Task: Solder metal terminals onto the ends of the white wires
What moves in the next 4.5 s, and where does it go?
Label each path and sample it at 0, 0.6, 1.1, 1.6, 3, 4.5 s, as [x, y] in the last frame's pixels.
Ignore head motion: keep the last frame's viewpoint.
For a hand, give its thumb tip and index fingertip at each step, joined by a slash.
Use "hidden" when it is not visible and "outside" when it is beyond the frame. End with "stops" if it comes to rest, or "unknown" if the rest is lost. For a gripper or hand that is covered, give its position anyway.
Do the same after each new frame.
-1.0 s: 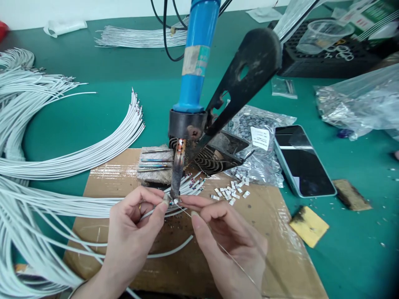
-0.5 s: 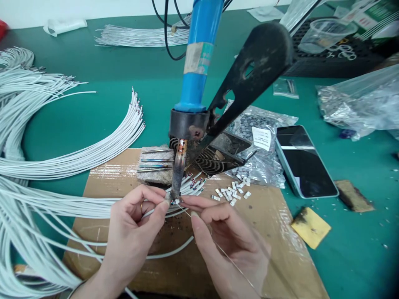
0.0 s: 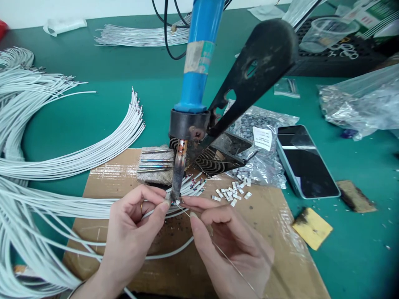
right hand: [191, 214]/[196, 233] [190, 215]/[195, 232] [191, 215]/[194, 233] [191, 213]/[194, 230] [188, 213]/[191, 227] [187, 213]/[191, 225]

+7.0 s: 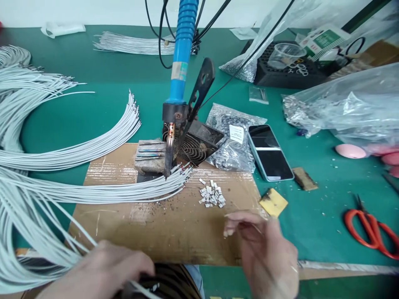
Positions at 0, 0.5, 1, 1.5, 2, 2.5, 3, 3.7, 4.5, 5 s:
thin silver solder wire: [265, 243] [203, 231] [219, 228] [201, 234] [198, 233] [201, 231] [216, 229] [205, 237] [209, 237] [199, 247]
white wire: hidden [165, 238] [165, 238] [165, 235] [163, 242] [159, 235] [159, 234] [158, 233] [153, 234] [155, 229]
left hand: [138, 288]/[151, 278] [176, 231]/[169, 245] [179, 225]/[176, 241] [174, 224]/[168, 249] [173, 228]/[164, 254] [175, 224]/[163, 241] [172, 220]/[167, 237] [173, 221]/[161, 236] [169, 224]/[164, 242] [174, 212]/[165, 220]
right hand: [271, 216]/[231, 217] [173, 227]/[170, 223] [189, 218]/[185, 216] [173, 231]/[167, 226] [176, 230]/[170, 226] [162, 232]/[166, 232] [188, 209]/[185, 214] [170, 223]/[166, 221] [173, 227]/[172, 236] [176, 222]/[170, 224]

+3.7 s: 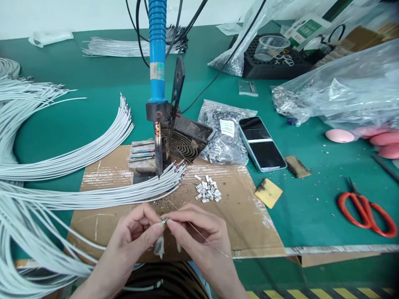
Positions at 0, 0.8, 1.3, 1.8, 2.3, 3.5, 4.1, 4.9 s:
thin silver solder wire: [199, 232] [204, 232] [194, 242] [200, 247] [264, 218] [203, 230] [219, 236] [207, 227]
white wire: [153, 232] [149, 233] [149, 228] [151, 232] [146, 218] [149, 225] [148, 226] [149, 223]
small metal terminal: hidden hidden hidden hidden hidden [169, 220] [186, 216] [172, 215]
left hand: [167, 219]/[158, 235] [165, 223]/[162, 241] [168, 210]/[161, 219] [171, 222]/[165, 228] [164, 209]/[157, 212] [169, 214]/[163, 221] [173, 214]/[162, 222] [172, 217]/[166, 221]
right hand: [166, 222]/[160, 220] [169, 225]/[168, 234] [172, 220]/[164, 222] [171, 216]/[171, 236] [226, 187]/[224, 188] [170, 212]/[161, 217] [190, 216]/[180, 214] [173, 210]/[170, 208]

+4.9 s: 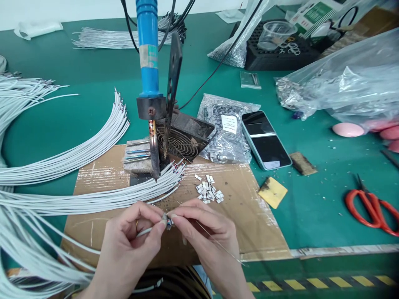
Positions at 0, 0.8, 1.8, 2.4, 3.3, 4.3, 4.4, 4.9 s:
thin silver solder wire: [209, 235] [211, 230] [195, 210] stops
white wire: [145, 231] [145, 222] [136, 195] [135, 193] [134, 193] stops
small metal terminal: [170, 222] [174, 212] [160, 183] stops
left hand: [171, 224]/[164, 229] [168, 215]/[162, 219] [157, 188]/[150, 190] [152, 182]/[150, 188] stops
right hand: [171, 215]/[167, 214] [196, 207]/[176, 193] [176, 193]/[181, 206] [174, 192]/[179, 204] [174, 191]/[178, 205] [171, 190]/[175, 203] [171, 191]/[175, 203] [172, 190]/[175, 200]

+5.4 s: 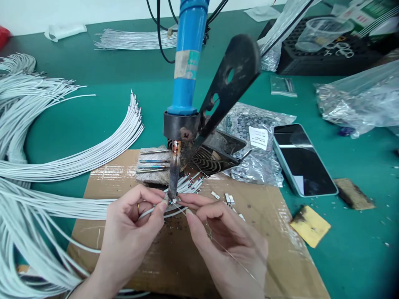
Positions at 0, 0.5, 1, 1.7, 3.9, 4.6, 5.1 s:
thin silver solder wire: [215, 241] [215, 241] [214, 242] [215, 242] outside outside [215, 284]
white wire: [146, 213] [146, 213] [146, 213] [146, 214] outside stops
white wire: hidden hidden hidden hidden outside [136, 258] [145, 264]
small metal terminal: [174, 201] [174, 201] [174, 202] [175, 202] outside stops
left hand: [166, 201]/[164, 208] [169, 204]/[164, 209] [168, 202]/[164, 209] [166, 202]/[165, 210] outside [150, 243]/[151, 255] [159, 256]/[156, 264]
right hand: [188, 210]/[191, 228] [188, 209]/[191, 229] [186, 210]/[189, 228] [186, 210]/[188, 226] [274, 271]/[246, 270] [208, 296]/outside [181, 251]/[167, 251]

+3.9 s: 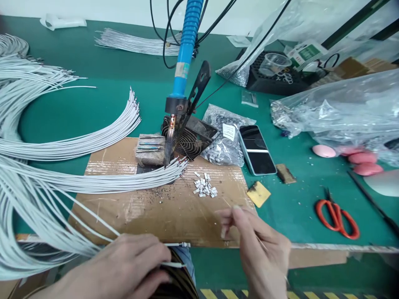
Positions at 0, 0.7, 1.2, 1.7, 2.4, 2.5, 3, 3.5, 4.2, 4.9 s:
thin silver solder wire: [256, 241] [211, 239] [194, 219] [180, 214] [181, 213] [179, 213] [182, 218] [190, 227] [192, 220] [193, 223]
white wire: [167, 264] [138, 209] [145, 211] [145, 222] [145, 221] [144, 223] [145, 220] [146, 223] [147, 222] [142, 218]
left hand: [163, 275]/[163, 279] [149, 196]/[148, 210] [157, 202]/[153, 214] [155, 210]/[151, 232] [156, 209]/[151, 227] [157, 210]/[154, 229] [155, 210]/[150, 226] [155, 216]/[150, 229] [157, 220]/[159, 230] [152, 213]/[155, 224]
right hand: [230, 207]/[214, 213] [189, 225]/[182, 241] [171, 204]/[161, 204] [156, 215]/[155, 212] [155, 209]/[151, 208] [152, 213]/[152, 216] [158, 207]/[151, 207] [160, 216]/[152, 213] [162, 214]/[159, 222] [165, 209]/[159, 217]

